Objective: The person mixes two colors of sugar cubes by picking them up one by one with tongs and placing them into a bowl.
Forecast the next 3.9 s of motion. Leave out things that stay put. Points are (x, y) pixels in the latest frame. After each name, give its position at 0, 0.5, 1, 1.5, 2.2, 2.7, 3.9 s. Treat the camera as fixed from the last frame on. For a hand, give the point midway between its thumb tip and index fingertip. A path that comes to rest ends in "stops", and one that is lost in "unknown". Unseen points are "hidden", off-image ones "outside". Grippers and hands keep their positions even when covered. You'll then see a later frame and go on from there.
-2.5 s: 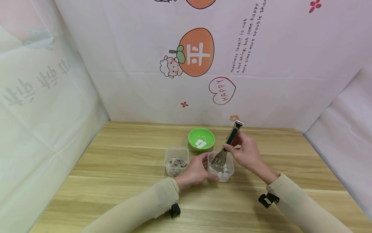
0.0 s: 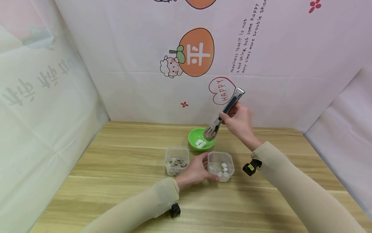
metal tongs with dark grip: (224, 115) (218, 117) (223, 116) (236, 124) (233, 145) (229, 148) (234, 143)
right hand: (226, 112) (219, 114) (225, 113) (237, 121) (235, 142) (230, 148) (236, 141)

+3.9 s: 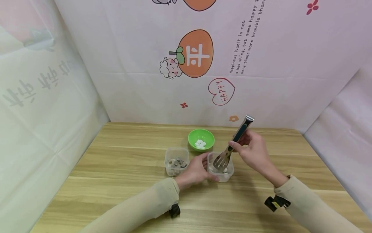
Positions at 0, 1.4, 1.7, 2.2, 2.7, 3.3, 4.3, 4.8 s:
metal tongs with dark grip: (233, 144) (224, 117) (221, 117) (226, 120) (229, 139) (227, 148) stops
white sugar cube: (219, 166) (209, 139) (208, 138) hidden hidden hidden hidden hidden
right hand: (235, 141) (225, 114) (223, 115) (227, 116) (229, 133) (228, 148) (225, 149) (225, 145)

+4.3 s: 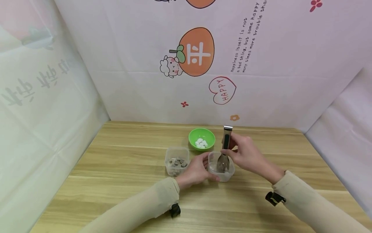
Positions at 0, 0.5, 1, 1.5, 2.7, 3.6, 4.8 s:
metal tongs with dark grip: (225, 150) (225, 147) (226, 147) (227, 147) (226, 120) (217, 118) (233, 141)
white sugar cube: hidden hidden hidden (219, 167) (213, 141) (205, 142) hidden
right hand: (226, 149) (226, 145) (228, 145) (229, 145) (228, 119) (218, 117) (234, 139)

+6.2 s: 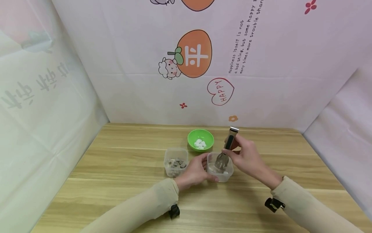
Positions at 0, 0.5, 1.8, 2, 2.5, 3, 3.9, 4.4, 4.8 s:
metal tongs with dark grip: (227, 150) (228, 149) (241, 132) (241, 127) (227, 118) (218, 117) (224, 119) (237, 131) (230, 146)
white sugar cube: hidden (221, 167) (223, 155) (221, 149) (212, 139) (205, 138) hidden hidden hidden
right hand: (228, 148) (229, 147) (241, 130) (242, 125) (228, 115) (220, 115) (226, 116) (237, 130) (231, 145)

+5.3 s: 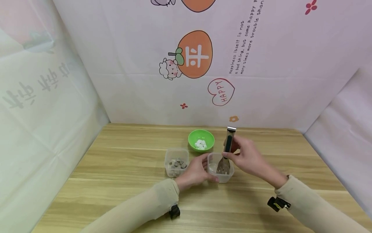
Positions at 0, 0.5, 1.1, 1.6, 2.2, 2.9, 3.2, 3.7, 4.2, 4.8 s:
metal tongs with dark grip: (227, 151) (227, 149) (229, 150) (231, 149) (237, 133) (224, 118) (219, 119) (227, 119) (243, 129) (262, 146)
white sugar cube: hidden hidden hidden (221, 169) (220, 155) (211, 140) (208, 139) hidden hidden hidden
right hand: (227, 152) (228, 148) (230, 148) (232, 147) (237, 130) (225, 116) (221, 117) (229, 115) (244, 126) (262, 143)

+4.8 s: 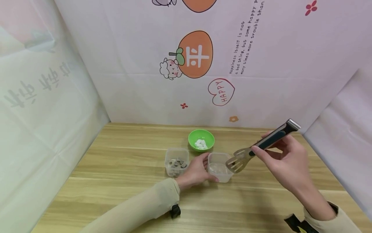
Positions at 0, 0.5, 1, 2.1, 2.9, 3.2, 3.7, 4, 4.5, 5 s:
metal tongs with dark grip: (262, 146) (266, 168) (267, 182) (265, 189) (268, 189) (267, 188) (264, 185) (262, 184) (261, 181) (259, 179)
clear plastic container for white sugar cubes: (221, 168) (222, 167) (225, 167) (233, 167) stops
left hand: (219, 166) (220, 167) (223, 167) (231, 166) (233, 158) (211, 169) (178, 154) (169, 153) (169, 157) (174, 160)
right hand: (261, 143) (266, 164) (268, 174) (266, 182) (268, 182) (267, 181) (263, 178) (263, 177) (262, 174) (259, 171)

